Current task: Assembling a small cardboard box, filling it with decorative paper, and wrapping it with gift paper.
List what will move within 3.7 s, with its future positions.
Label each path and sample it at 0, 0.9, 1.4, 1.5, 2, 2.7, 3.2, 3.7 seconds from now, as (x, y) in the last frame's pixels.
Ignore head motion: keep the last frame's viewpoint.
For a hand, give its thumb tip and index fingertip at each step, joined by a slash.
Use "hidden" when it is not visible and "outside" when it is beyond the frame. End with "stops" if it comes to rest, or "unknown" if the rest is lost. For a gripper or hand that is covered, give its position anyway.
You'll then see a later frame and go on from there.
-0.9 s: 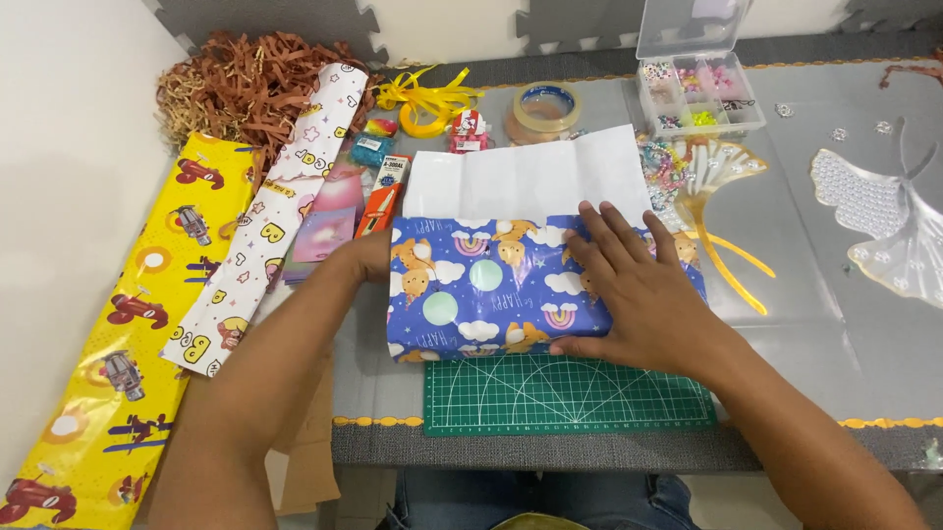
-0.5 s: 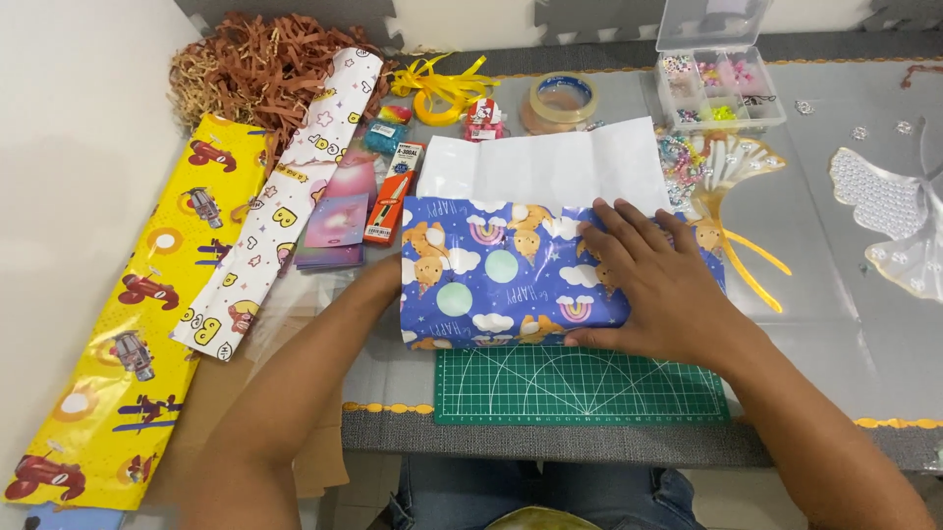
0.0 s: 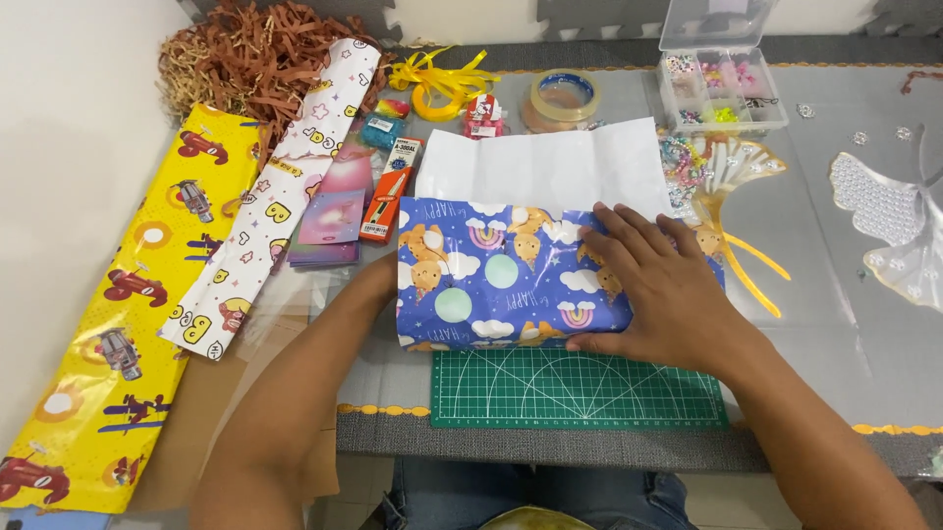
left hand: (447, 205)/(475, 214) (534, 253)/(517, 224) (527, 241)/(513, 225) (527, 238)/(513, 224) (524, 232)/(512, 227) (522, 223)/(522, 178) (533, 264)/(523, 227) (542, 264)/(526, 232)
right hand: (568, 352)/(582, 241) (574, 360)/(578, 238) (583, 248)/(582, 183) (583, 247)/(578, 180) (534, 347)/(543, 282) (523, 350)/(519, 272) (522, 349)/(533, 270) (545, 317)/(561, 229)

